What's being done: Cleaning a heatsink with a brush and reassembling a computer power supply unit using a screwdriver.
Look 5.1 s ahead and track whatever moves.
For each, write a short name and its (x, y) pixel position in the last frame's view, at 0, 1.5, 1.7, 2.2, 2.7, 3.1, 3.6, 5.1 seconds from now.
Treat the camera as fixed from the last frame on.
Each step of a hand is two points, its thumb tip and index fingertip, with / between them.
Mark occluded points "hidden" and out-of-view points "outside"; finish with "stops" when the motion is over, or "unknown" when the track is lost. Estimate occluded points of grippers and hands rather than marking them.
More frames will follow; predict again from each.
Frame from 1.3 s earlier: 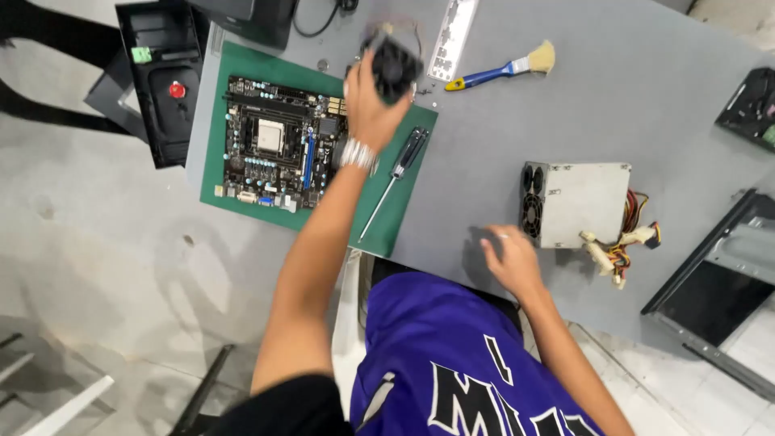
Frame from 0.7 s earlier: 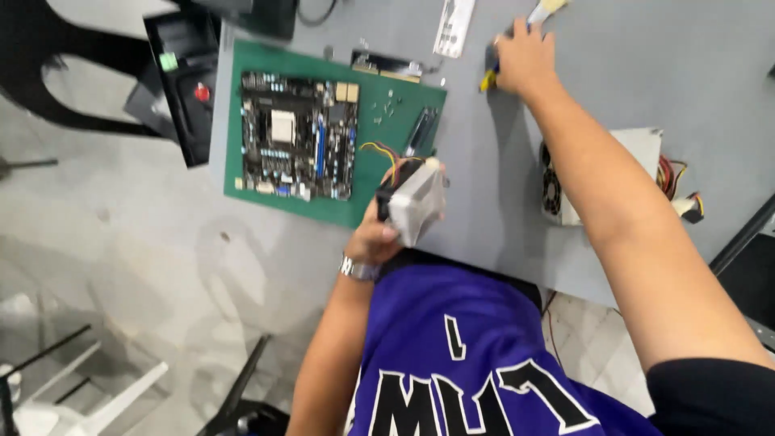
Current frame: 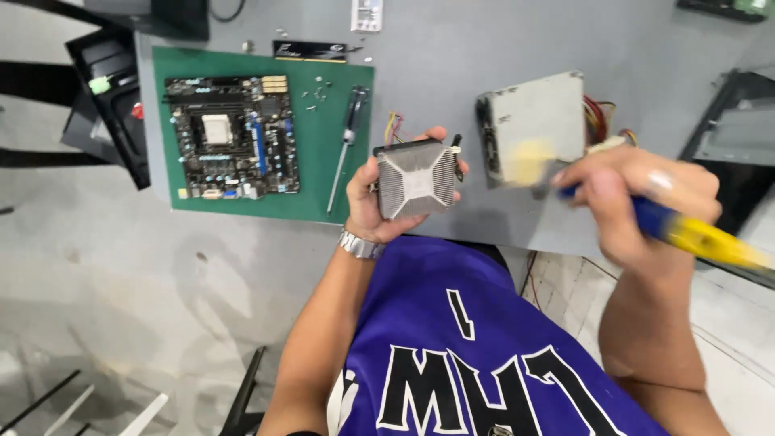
CPU heatsink with black fan: (417, 179) (481, 225) (467, 222) (479, 222) (363, 107) outside outside outside
blue and yellow paintbrush: (642, 212) outside (630, 408) (591, 421) (584, 238) (581, 192) (457, 14) outside
grey power supply unit with cables: (533, 127) (533, 127) (533, 127) (533, 127) (533, 127) (533, 127) (533, 127) (502, 151)
left hand: (374, 160)/(438, 134) (436, 205)/(503, 176) (418, 202)/(489, 162) (438, 204)/(492, 175) (392, 91)/(347, 79) outside (439, 157)/(424, 146) (486, 144)/(467, 132)
right hand: (596, 164)/(581, 198) (587, 391)/(558, 384) (563, 354)/(561, 360) (519, 355)/(536, 366) (542, 239)/(555, 232) (565, 207)/(584, 170) (445, 18)/outside (532, 178)/(535, 164)

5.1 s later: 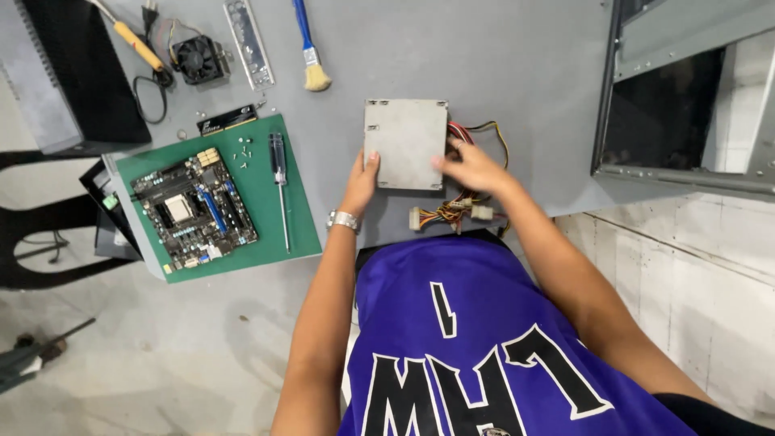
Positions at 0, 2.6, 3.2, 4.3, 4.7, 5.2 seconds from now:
grey power supply unit with cables: (406, 144) (405, 110) (409, 110) (412, 119) (420, 131) (420, 131)
screwdriver with clear and black handle: (281, 184) (281, 184) (281, 184) (281, 184) (277, 185) (357, 121)
round wire fan grille: hidden (407, 103) (411, 103) (405, 115) (409, 128) (409, 128)
right hand: (432, 161)/(442, 145) (474, 57)/(482, 59) (482, 60)/(512, 30) (375, 167)/(378, 135) (263, 209)/(284, 214) (323, 158)/(323, 162)

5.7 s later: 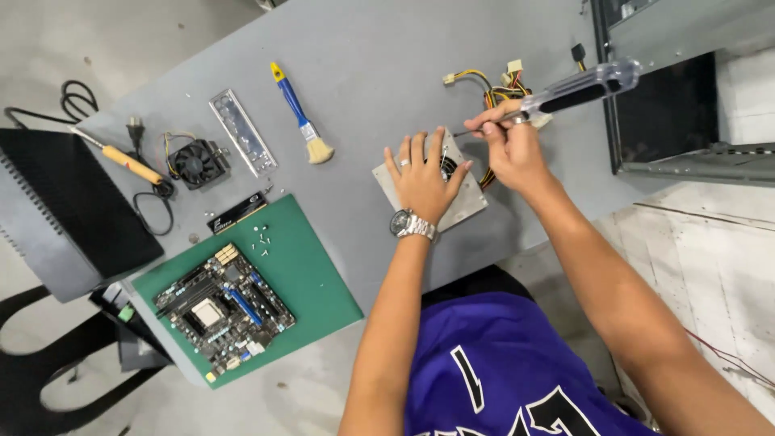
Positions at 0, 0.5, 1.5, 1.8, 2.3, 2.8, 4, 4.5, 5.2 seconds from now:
grey power supply unit with cables: (431, 184) (424, 193) (423, 198) (419, 196) (428, 203) (428, 204) (423, 199) (424, 194) (422, 203)
screwdriver with clear and black handle: (539, 107) (513, 113) (477, 160) (479, 163) (454, 136) (442, 135) (474, 143) (530, 111) (515, 181)
left hand: (471, 160)/(441, 128) (467, 168)/(440, 136) (448, 161)/(447, 155) (437, 172)/(455, 157) (440, 166)/(443, 167) (446, 158)/(433, 164) (458, 165)/(449, 135) (446, 163)/(440, 159) (431, 246)/(453, 267)
right hand: (487, 119)/(491, 115) (470, 129)/(474, 127) (478, 170)/(499, 149) (499, 210)/(469, 186) (449, 150)/(450, 163) (441, 112)/(441, 112) (454, 182)/(450, 137) (534, 118)/(538, 94) (539, 148)/(530, 143)

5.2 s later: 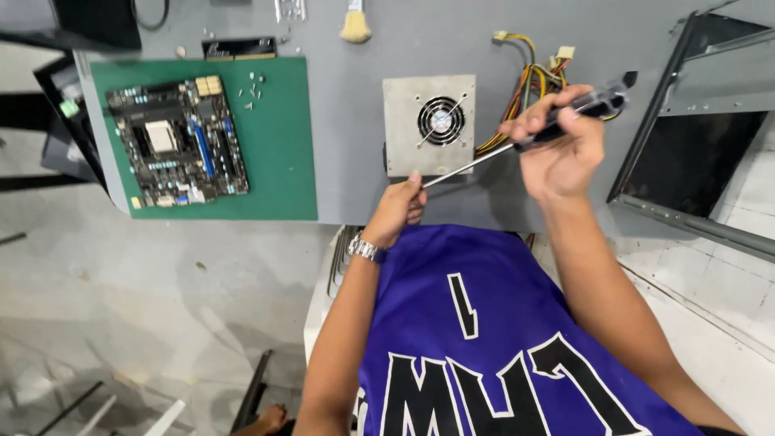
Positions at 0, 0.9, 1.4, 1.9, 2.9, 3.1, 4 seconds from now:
screwdriver with clear and black handle: (528, 140) (492, 121) (420, 141) (407, 146) (430, 173) (397, 130) (430, 112)
left hand: (415, 174)/(425, 203) (426, 150)/(424, 146) (430, 150)/(422, 143) (430, 150)/(423, 142) (427, 153)/(423, 143) (426, 147)/(424, 150) (423, 152)/(424, 140)
right hand: (576, 103)/(569, 96) (514, 93)/(504, 100) (440, 168)/(411, 137) (412, 156)/(403, 122) (399, 156)/(429, 187) (417, 81)/(400, 108) (398, 106)/(428, 92)

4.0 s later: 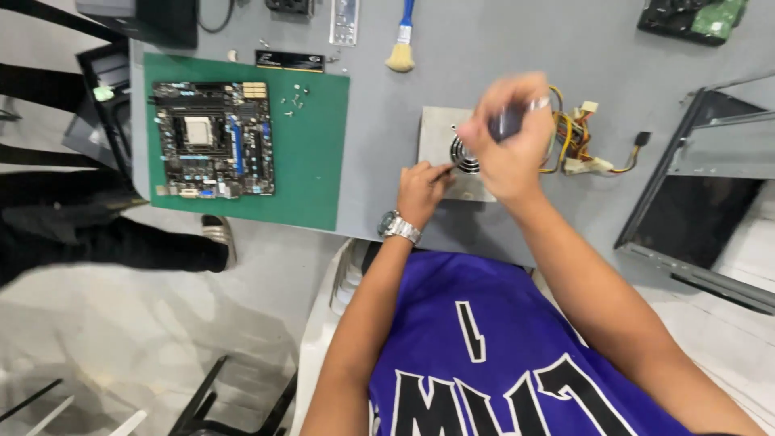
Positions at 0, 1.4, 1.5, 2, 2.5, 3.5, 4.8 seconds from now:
grey power supply unit with cables: (465, 154) (454, 146) (456, 141) (466, 161) stops
screwdriver with clear and black handle: (494, 133) (473, 174) (469, 166) (477, 170) (506, 134) (596, 154) (581, 177)
left hand: (450, 178)/(452, 167) (451, 192)/(452, 166) (452, 188)/(454, 173) (457, 186)/(447, 174) (453, 179)/(451, 170) (433, 206)/(438, 207) (503, 180)/(494, 176)
right hand: (468, 124)/(493, 116) (434, 194)/(466, 140) (438, 203)/(471, 139) (444, 199)/(453, 156) (495, 138)/(490, 109) (601, 122)/(609, 133) (581, 158)/(583, 163)

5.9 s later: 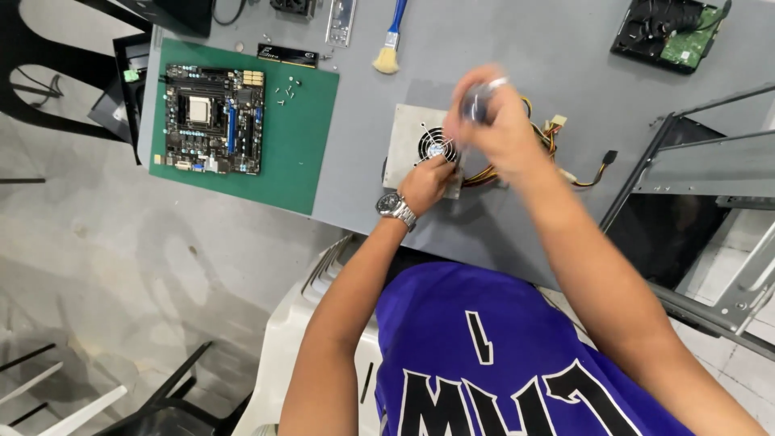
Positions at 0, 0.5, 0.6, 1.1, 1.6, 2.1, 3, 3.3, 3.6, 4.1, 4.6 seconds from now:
screwdriver with clear and black handle: (472, 116) (474, 139) (471, 145) (461, 142) (472, 155) (461, 147) (532, 111) (573, 121) (570, 142) (535, 141) (537, 119)
round wire fan grille: (437, 148) (437, 148) (437, 148) (437, 148) (437, 148) (437, 148) (437, 145) (431, 147) (429, 152) (425, 152) (420, 155)
right hand: (452, 146)/(464, 121) (441, 160)/(460, 109) (440, 176)/(455, 134) (448, 168)/(455, 142) (449, 175)/(457, 157) (449, 172)/(454, 150) (505, 132)/(503, 126) (532, 145)/(537, 137) (536, 162)/(540, 155) (517, 169)/(520, 159) (520, 147)/(522, 138)

